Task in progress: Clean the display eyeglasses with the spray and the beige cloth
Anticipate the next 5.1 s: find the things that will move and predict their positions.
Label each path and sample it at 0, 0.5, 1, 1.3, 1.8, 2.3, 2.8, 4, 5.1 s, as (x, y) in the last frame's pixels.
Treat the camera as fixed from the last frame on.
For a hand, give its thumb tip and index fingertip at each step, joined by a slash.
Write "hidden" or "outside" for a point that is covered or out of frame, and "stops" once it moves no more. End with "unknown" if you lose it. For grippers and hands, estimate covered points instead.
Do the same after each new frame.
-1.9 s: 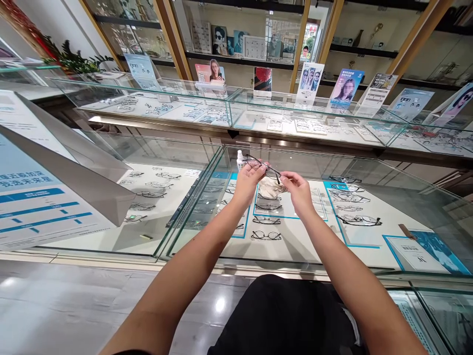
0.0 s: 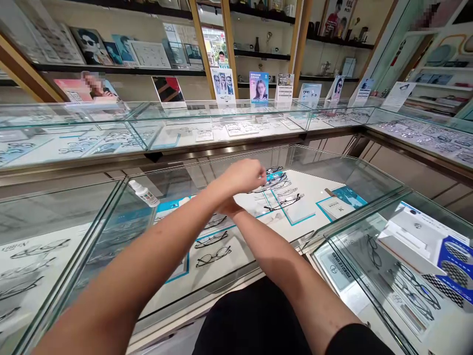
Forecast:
black-framed eyeglasses: (273, 183) (283, 194) stops
thin metal-framed eyeglasses: hidden hidden hidden hidden (275, 176) (215, 172) (179, 195) (189, 198) (188, 198)
left hand: (262, 182)/(261, 185) (275, 188)/(276, 189) (277, 191)/(277, 187) (273, 184)/(274, 181) (274, 183)/(275, 184) (210, 177)/(211, 180) (175, 199)/(178, 201) (186, 204)/(191, 206) (182, 202)/(187, 205)

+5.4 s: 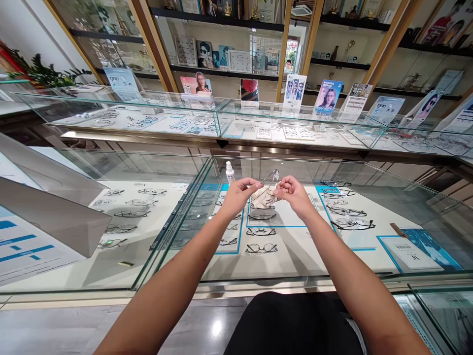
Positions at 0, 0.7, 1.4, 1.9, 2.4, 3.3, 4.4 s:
thin metal-framed eyeglasses: (269, 183) (272, 180) (267, 179) (274, 185) (258, 177) (272, 178) (278, 180)
left hand: (262, 184)/(261, 187) (262, 185)/(261, 189) (260, 183)/(260, 187) (270, 192)/(269, 194) (255, 179)/(255, 182) (266, 186)/(266, 188) (236, 174)/(208, 157)
right hand: (273, 192)/(282, 186) (290, 180)/(297, 179) (280, 185)/(282, 175) (278, 188)/(280, 179) (288, 185)/(292, 175) (266, 195)/(263, 182) (276, 186)/(269, 185)

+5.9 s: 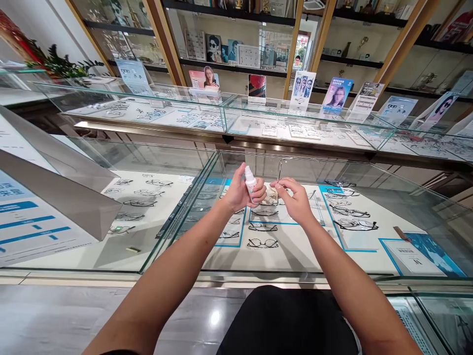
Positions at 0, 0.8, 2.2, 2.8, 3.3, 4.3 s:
thin metal-framed eyeglasses: (280, 178) (278, 178) (293, 173) (292, 174) (285, 178) (271, 185)
small white spray bottle: (251, 184) (259, 187) (229, 171) stops
beige cleaning cloth: (269, 196) (269, 196) (269, 196) (269, 192) (267, 189) (263, 187)
left hand: (246, 162)/(254, 190) (267, 180)/(263, 194) (237, 171)/(223, 161) (269, 197)/(274, 194) (266, 177)/(265, 181) (262, 173)/(261, 180)
right hand: (276, 185)/(271, 189) (278, 185)/(273, 190) (294, 175)/(289, 177) (291, 176)/(286, 179) (284, 181)/(278, 185) (275, 191)/(270, 197)

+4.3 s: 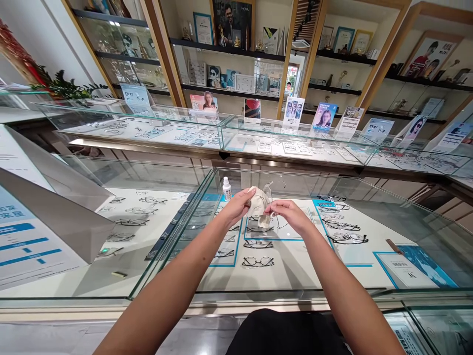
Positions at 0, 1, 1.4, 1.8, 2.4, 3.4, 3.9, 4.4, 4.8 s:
beige cleaning cloth: (259, 204) (260, 200) (260, 200) (259, 203) (267, 198) stops
left hand: (257, 190)/(257, 196) (262, 194)/(264, 197) (264, 197)/(260, 194) (265, 198)/(266, 209) (267, 202)/(266, 205) (267, 198)/(268, 199) (268, 202)/(270, 197) (266, 199)/(270, 196) (262, 193)/(268, 199)

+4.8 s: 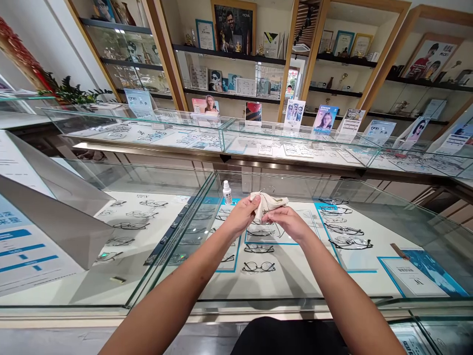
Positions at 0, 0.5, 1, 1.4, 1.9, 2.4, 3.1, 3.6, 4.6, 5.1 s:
thin metal-framed eyeglasses: (265, 211) (265, 211) (266, 212) (266, 212) (267, 213) (288, 193) (275, 199) stops
beige cleaning cloth: (267, 205) (267, 206) (266, 207) (268, 202) (266, 204) (267, 202) (274, 219) (278, 217) (275, 221) (271, 223)
left hand: (263, 197)/(269, 203) (265, 199)/(269, 205) (268, 204)/(269, 205) (268, 207)/(270, 201) (261, 195)/(268, 202) (257, 191)/(265, 194) (275, 207)/(282, 212) (282, 222)/(285, 214) (280, 217)/(280, 215) (274, 210)/(274, 219)
right hand: (268, 216)/(263, 219) (267, 218)/(263, 221) (266, 219)/(262, 223) (269, 215)/(265, 218) (267, 215)/(264, 219) (291, 199)/(285, 199) (275, 205)/(270, 205) (278, 203)/(273, 203) (277, 204)/(278, 205) (276, 206)/(277, 208)

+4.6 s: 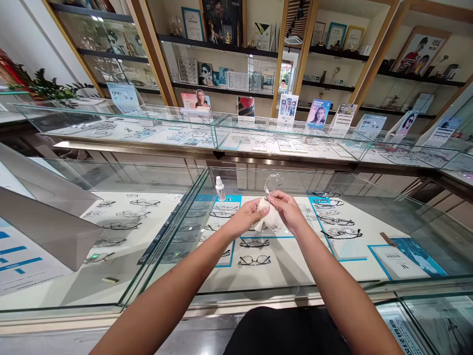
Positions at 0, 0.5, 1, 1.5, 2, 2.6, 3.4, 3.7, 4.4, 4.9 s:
thin metal-framed eyeglasses: (271, 193) (268, 194) (269, 194) (270, 193) (271, 192) (270, 193) (269, 192) (269, 192) (267, 192) (291, 182)
beige cleaning cloth: (268, 215) (264, 217) (262, 217) (262, 213) (267, 215) (264, 216) (267, 212) (261, 213) (262, 214) (259, 193)
left hand: (271, 211)/(273, 209) (265, 204)/(266, 214) (265, 200)/(265, 214) (269, 206)/(270, 209) (269, 207)/(270, 213) (266, 205)/(269, 213) (270, 208)/(271, 209) (267, 202)/(268, 210) (269, 205)/(268, 210) (250, 189)/(253, 193)
right hand: (269, 198)/(270, 199) (267, 200)/(269, 202) (266, 201)/(268, 203) (267, 199)/(269, 202) (270, 198)/(273, 202) (267, 199)/(270, 203) (268, 198)/(270, 201) (265, 200)/(266, 204) (266, 199)/(267, 203) (287, 185)/(287, 189)

